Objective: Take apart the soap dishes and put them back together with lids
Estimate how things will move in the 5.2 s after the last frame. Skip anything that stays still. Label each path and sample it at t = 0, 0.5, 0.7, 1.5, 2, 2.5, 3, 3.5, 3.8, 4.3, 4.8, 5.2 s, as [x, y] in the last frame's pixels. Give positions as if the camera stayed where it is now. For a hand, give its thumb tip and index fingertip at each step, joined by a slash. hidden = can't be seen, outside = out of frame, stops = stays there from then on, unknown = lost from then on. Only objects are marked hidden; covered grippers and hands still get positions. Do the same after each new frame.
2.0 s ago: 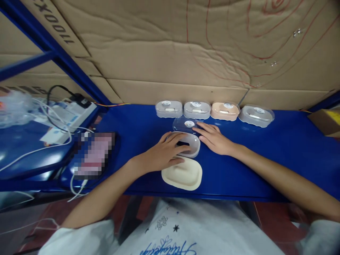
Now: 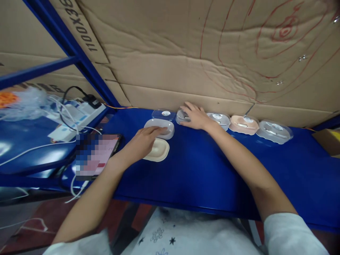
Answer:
clear lid with sticker: [187, 115] [190, 141] [199, 144] [187, 118] [189, 121] stops
grey slotted soap tray: [186, 120] [189, 146] [199, 150] [198, 160] [199, 157] [205, 161] [214, 142] [212, 144] [208, 143] [198, 139] [190, 136] [189, 136]
cream soap dish base: hidden hidden hidden hidden [203, 166] [205, 171] [198, 167] [187, 158] [186, 157] [184, 156] stops
left hand: [153, 138]/[167, 129] [183, 160]/[186, 130] [195, 167]/[195, 128] [193, 175]/[202, 149] [196, 174]/[201, 145] [199, 180]/[205, 145] [190, 179]/[200, 168] [188, 169]/[195, 164] stops
right hand: [181, 123]/[180, 107] [193, 155]/[182, 135] [199, 158]/[187, 140] [187, 128]/[182, 113] [204, 176]/[196, 138] [208, 172]/[199, 153] [212, 151]/[214, 137] [219, 152]/[221, 145] [217, 151]/[218, 151] [215, 150]/[211, 144] [211, 152]/[203, 146] [225, 136]/[224, 123]

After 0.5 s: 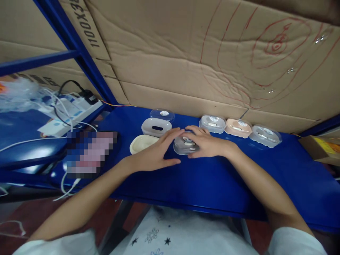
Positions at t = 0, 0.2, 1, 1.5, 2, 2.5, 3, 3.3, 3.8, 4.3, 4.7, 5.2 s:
clear lid with sticker: [187, 142] [196, 145] [185, 120] [187, 122] stops
grey slotted soap tray: [186, 146] [196, 150] [195, 159] [196, 156] [202, 160] [211, 143] [208, 145] [205, 143] [196, 139] [188, 136] stops
cream soap dish base: hidden hidden hidden [199, 166] [201, 171] [194, 167] [183, 158] [183, 157] [181, 157] stops
left hand: [180, 160]/[185, 130] [191, 167]/[193, 129] [189, 175]/[199, 150] [192, 174]/[198, 145] [195, 180]/[201, 145] [186, 178]/[196, 168] [184, 169]/[191, 164] [184, 169]/[190, 164] [185, 170]/[190, 166] [186, 169]/[191, 166] [186, 169]/[191, 165] [188, 162]/[194, 147]
right hand: [189, 155]/[180, 135] [196, 159]/[185, 140] [184, 129]/[180, 115] [200, 176]/[193, 139] [203, 172]/[196, 153] [208, 152]/[210, 139] [215, 153]/[217, 147] [213, 152]/[214, 152] [211, 151]/[207, 145] [207, 153]/[199, 148] [221, 138]/[220, 126] [217, 138]/[219, 128]

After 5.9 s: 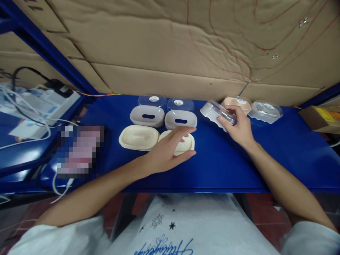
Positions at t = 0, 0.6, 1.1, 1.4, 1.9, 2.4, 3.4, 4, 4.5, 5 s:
clear lid with sticker: [219, 113] [214, 125] [210, 115] [210, 113] [208, 107] stops
grey slotted soap tray: [217, 118] [199, 144] [205, 171] [205, 171] [202, 163] [195, 148] [212, 125] [213, 124] stops
cream soap dish base: hidden hidden hidden hidden hidden hidden [202, 170] [214, 161] [216, 148] [214, 146]
left hand: [193, 150]/[196, 128] [199, 164]/[194, 125] [200, 196]/[209, 150] [200, 196]/[209, 150] [202, 186]/[204, 140] [197, 164]/[193, 126] [198, 195]/[210, 163] [205, 176]/[209, 158] [208, 158]/[217, 149] [210, 165]/[217, 157]
right hand: [219, 119]/[223, 108] [219, 145]/[217, 120] [211, 125]/[212, 112] [211, 125]/[209, 122] [215, 134]/[206, 127] [200, 172]/[193, 139] [214, 138]/[209, 125] [224, 122]/[222, 116] [233, 115]/[229, 107] [233, 117]/[240, 103]

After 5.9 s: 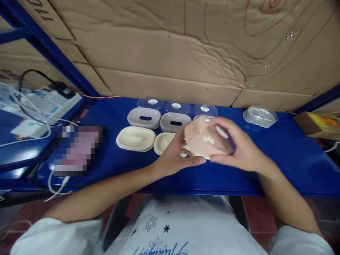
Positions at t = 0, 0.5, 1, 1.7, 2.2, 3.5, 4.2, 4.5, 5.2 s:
clear lid with sticker: [215, 135] [227, 114] [232, 115] [228, 111] stops
peach slotted soap tray: [205, 138] [205, 154] [208, 167] [207, 160] [199, 145] [236, 129] stops
cream soap dish base: [199, 150] hidden hidden hidden hidden [203, 161] [203, 153] [210, 159] [208, 157]
left hand: [206, 163]/[197, 126] [202, 179]/[197, 132] [205, 191]/[207, 145] [205, 183]/[205, 137] [203, 164]/[193, 119] [206, 191]/[208, 136] [209, 182]/[205, 132] [207, 171]/[204, 144] [203, 162]/[198, 143]
right hand: [209, 155]/[214, 116] [231, 128]/[226, 102] [229, 124]/[231, 110] [235, 110]/[232, 106] [207, 173]/[199, 130] [233, 139]/[230, 117] [211, 159]/[205, 124] [206, 167]/[200, 128] [204, 157]/[196, 131]

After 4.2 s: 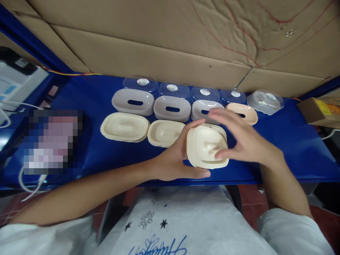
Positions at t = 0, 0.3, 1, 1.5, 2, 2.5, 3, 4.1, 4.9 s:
cream soap dish base: [208, 147] [215, 152] [212, 150] [208, 135] [245, 137] [241, 136] [239, 138] [241, 137] [239, 133]
left hand: [214, 180]/[210, 120] [211, 167]/[208, 135] [206, 156]/[200, 134] [205, 153]/[195, 140] [195, 164]/[194, 170] [191, 164]/[189, 167] [169, 149]/[169, 138] [162, 144]/[163, 137] [165, 141]/[164, 134]
right hand: [214, 151]/[210, 111] [209, 160]/[204, 116] [206, 148]/[199, 119] [207, 154]/[203, 120] [244, 149]/[241, 134] [237, 149]/[229, 132] [230, 142]/[226, 129] [224, 147]/[221, 128] [223, 141]/[221, 125]

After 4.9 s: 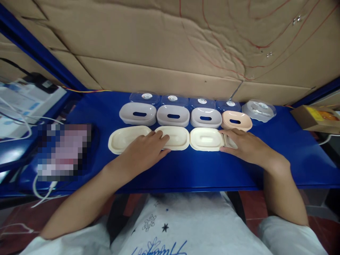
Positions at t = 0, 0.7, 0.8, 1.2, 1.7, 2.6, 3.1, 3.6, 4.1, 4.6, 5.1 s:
clear lid with sticker: [260, 108] [260, 108] [260, 108] [260, 108] [260, 108] [260, 108] [259, 110] [272, 109] [207, 148] [263, 100] hidden
grey slotted soap tray: [259, 113] [259, 113] [259, 113] [259, 113] [259, 113] [259, 113] [258, 114] [269, 112] [203, 154] [202, 150] [207, 171]
cream soap dish base: hidden hidden hidden hidden hidden hidden hidden hidden [203, 154] [202, 152] [207, 173]
left hand: [166, 148]/[165, 142] [166, 148]/[165, 142] [166, 148]/[165, 142] [168, 148]/[165, 141] [161, 140]/[155, 113] [183, 160]/[187, 148] [186, 158]/[184, 154] [190, 164]/[192, 159] [202, 181]/[194, 126] [194, 173]/[193, 132] [196, 196]/[205, 152]
right hand: [220, 147]/[218, 133] [221, 148]/[216, 133] [221, 148]/[216, 133] [221, 148]/[216, 133] [221, 148]/[216, 133] [237, 128]/[231, 121] [253, 119]/[265, 106] [261, 118]/[279, 105] [213, 180]/[203, 130] [250, 115]/[270, 93] unknown

